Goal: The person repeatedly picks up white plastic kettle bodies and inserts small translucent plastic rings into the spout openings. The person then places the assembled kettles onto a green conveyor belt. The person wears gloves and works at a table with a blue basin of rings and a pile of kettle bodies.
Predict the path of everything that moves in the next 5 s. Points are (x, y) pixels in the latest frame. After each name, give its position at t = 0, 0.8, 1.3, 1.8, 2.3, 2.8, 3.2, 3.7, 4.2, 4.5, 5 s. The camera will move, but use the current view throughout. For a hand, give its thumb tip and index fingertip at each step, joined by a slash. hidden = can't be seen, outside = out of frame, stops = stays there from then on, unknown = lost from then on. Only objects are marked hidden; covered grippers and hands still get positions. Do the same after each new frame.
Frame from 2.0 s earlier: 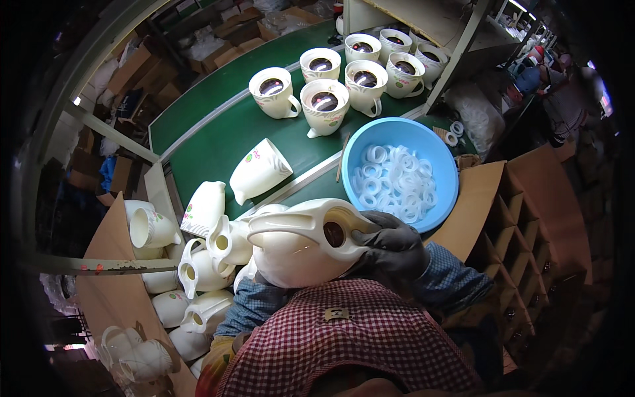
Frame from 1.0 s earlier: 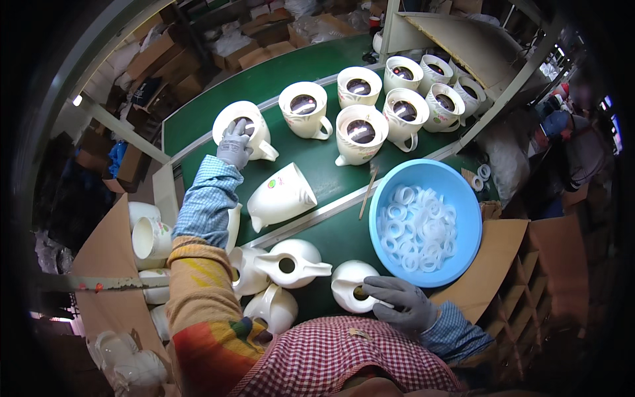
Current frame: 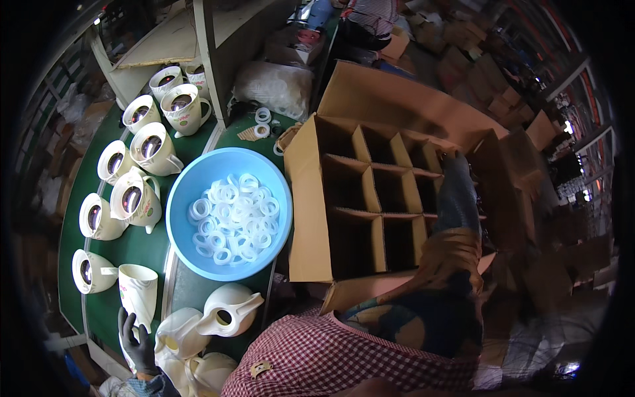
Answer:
white plastic kettle body: (138, 293) (138, 293) (138, 293) (138, 293) (138, 293) (138, 293) (138, 293) (138, 293) (142, 283) (144, 271) (148, 290)
shiny glass vacuum liner: hidden (448, 135) (229, 352) (202, 357) (191, 347) (197, 359) (204, 357) (199, 363) (166, 370) (165, 369) (170, 363)
translucent plastic ring: hidden hidden hidden hidden (175, 272) (188, 350) (194, 339) (179, 350) (147, 345) (147, 345) hidden
left hand: (138, 329)/(130, 314) (201, 333)/(191, 314) (207, 367)/(224, 331) (188, 385)/(189, 349) (176, 371)/(181, 334) (188, 364)/(192, 338) (190, 360)/(193, 340) (187, 358)/(190, 339) (160, 393)/(153, 367) (159, 389)/(153, 364) (157, 381)/(155, 347)
right hand: (444, 153)/(448, 149) (449, 130)/(465, 103) (266, 362)/(220, 351) (205, 238)/(207, 229) (187, 277)/(180, 272) (211, 357)/(190, 349) (222, 351)/(175, 338) (197, 361)/(172, 347) (161, 307)/(132, 307) (159, 287)/(129, 278) (148, 279)/(135, 256)

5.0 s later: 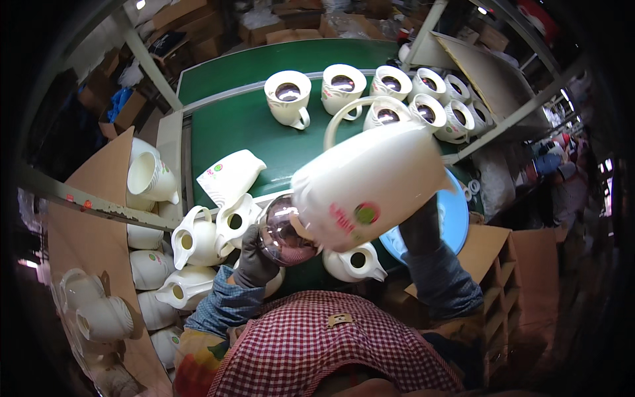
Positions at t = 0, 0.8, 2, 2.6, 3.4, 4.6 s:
white plastic kettle body: (369, 184) (351, 268) (331, 123) (339, 121) (345, 124) (345, 124)
right hand: (404, 188)/(407, 164) (357, 298)/(364, 243) (362, 271)/(360, 243) (399, 283)/(411, 246) (495, 354)/(498, 353) (377, 207)/(378, 197)

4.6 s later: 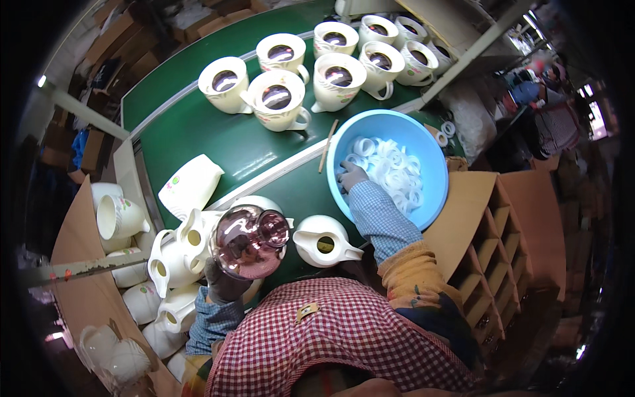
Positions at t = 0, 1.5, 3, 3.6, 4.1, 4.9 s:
white plastic kettle body: (323, 241) hidden (324, 239) (306, 256) (311, 253) (308, 244)
shiny glass vacuum liner: (249, 241) (282, 262) hidden hidden hidden hidden
left hand: (207, 259)/(237, 223) (246, 254)/(279, 236) (233, 247)/(265, 222) (292, 237)/(300, 220) (322, 237)/(328, 218) (285, 234)/(291, 212)
right hand: (342, 175)/(342, 163) (307, 283)/(280, 237) (377, 284)/(403, 195) (338, 312)/(355, 233) (338, 302)/(360, 220) (335, 300)/(361, 225)

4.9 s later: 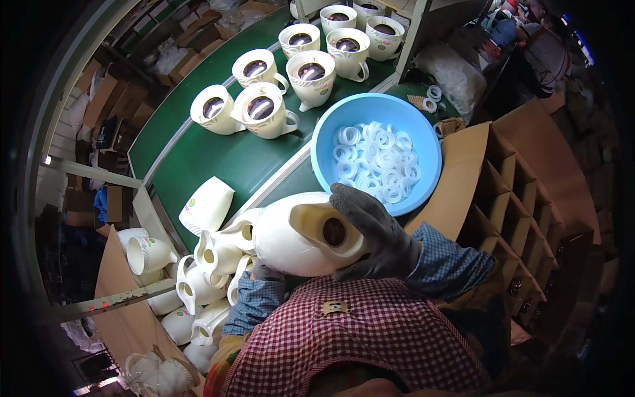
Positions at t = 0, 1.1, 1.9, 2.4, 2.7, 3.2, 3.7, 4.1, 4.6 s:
white plastic kettle body: (310, 234) (185, 154) (190, 144) stops
shiny glass vacuum liner: hidden hidden hidden (536, 285) (448, 220) (280, 252) (281, 249) (307, 236) (300, 252)
translucent plastic ring: hidden hidden hidden hidden hidden hidden hidden (314, 187) (308, 228)
left hand: (291, 231)/(295, 211) (193, 164)/(187, 150) (225, 186)/(228, 170) (289, 220)/(299, 199) (351, 263)/(359, 222) (246, 271)/(271, 241) (251, 262)/(272, 234) (279, 254)/(290, 234) (274, 250)/(298, 232)
right hand: (337, 280)/(334, 200) (340, 243)/(330, 212) (530, 266)/(534, 257) (543, 275)/(550, 268) (477, 257)/(487, 211) (349, 153)/(352, 144) (355, 149)/(360, 148) (323, 185)/(324, 180) (329, 255)/(313, 228)

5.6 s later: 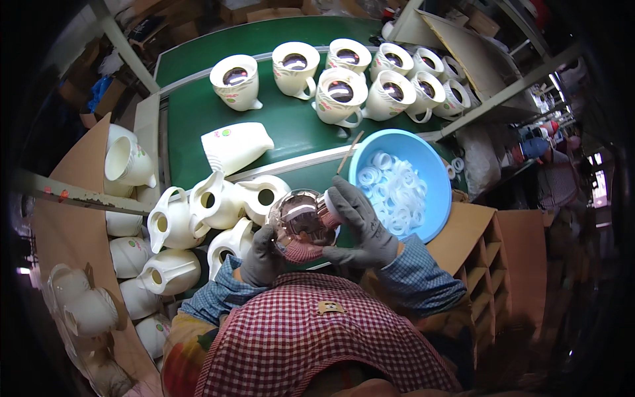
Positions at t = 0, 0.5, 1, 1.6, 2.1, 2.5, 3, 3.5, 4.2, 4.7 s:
white plastic kettle body: (236, 147) (236, 147) (290, 109) (348, 232) (349, 238) (338, 237) (317, 184) (288, 106) (303, 105) (303, 105)
shiny glass vacuum liner: (303, 225) (201, 213) (215, 203) hidden hidden hidden hidden hidden hidden hidden
translucent plastic ring: (332, 205) (216, 189) (237, 177) hidden hidden hidden hidden hidden hidden hidden
left hand: (271, 229)/(297, 215) (170, 234)/(189, 204) (185, 219)/(203, 195) (322, 228)/(331, 203) (337, 236)/(338, 207) (332, 237)/(335, 210) (261, 189)/(267, 169) (285, 130)/(291, 120) (300, 147)/(317, 131) (329, 200)/(352, 187)
right hand: (329, 245)/(330, 192) (271, 145)/(288, 135) (349, 117)/(344, 108) (389, 262)/(388, 246) (383, 271)/(382, 256) (377, 270)/(377, 255) (392, 241)/(395, 215) (374, 244)/(369, 225) (491, 332)/(488, 336) (474, 357)/(481, 356)

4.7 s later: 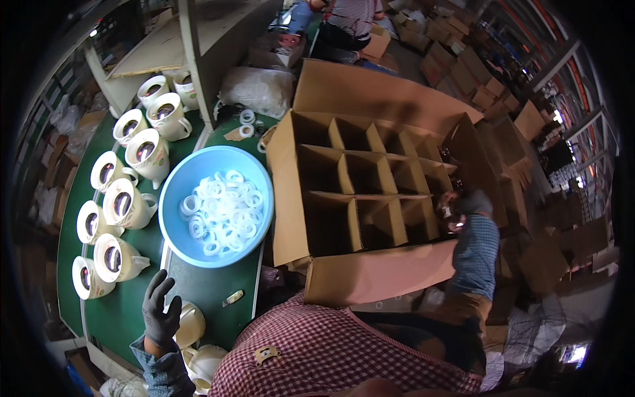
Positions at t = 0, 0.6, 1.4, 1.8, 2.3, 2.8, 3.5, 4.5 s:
white plastic kettle body: (189, 324) (189, 324) (189, 324) (189, 324) (189, 324) (189, 324) (164, 293) (191, 335)
shiny glass vacuum liner: (451, 212) (225, 316) (204, 325) (196, 328) (206, 337) (205, 350) (172, 369) hidden
translucent plastic ring: hidden hidden (192, 223) (186, 309) (208, 315) (186, 339) (162, 343) hidden
left hand: (175, 300)/(170, 279) (220, 330)/(228, 307) unknown
right hand: (454, 204)/(460, 193) (251, 319)/(213, 301) (197, 225)/(194, 223) (177, 301)/(175, 300) (211, 339)/(171, 307) (210, 355)/(174, 343) (179, 288)/(155, 269) (220, 346)/(166, 304)

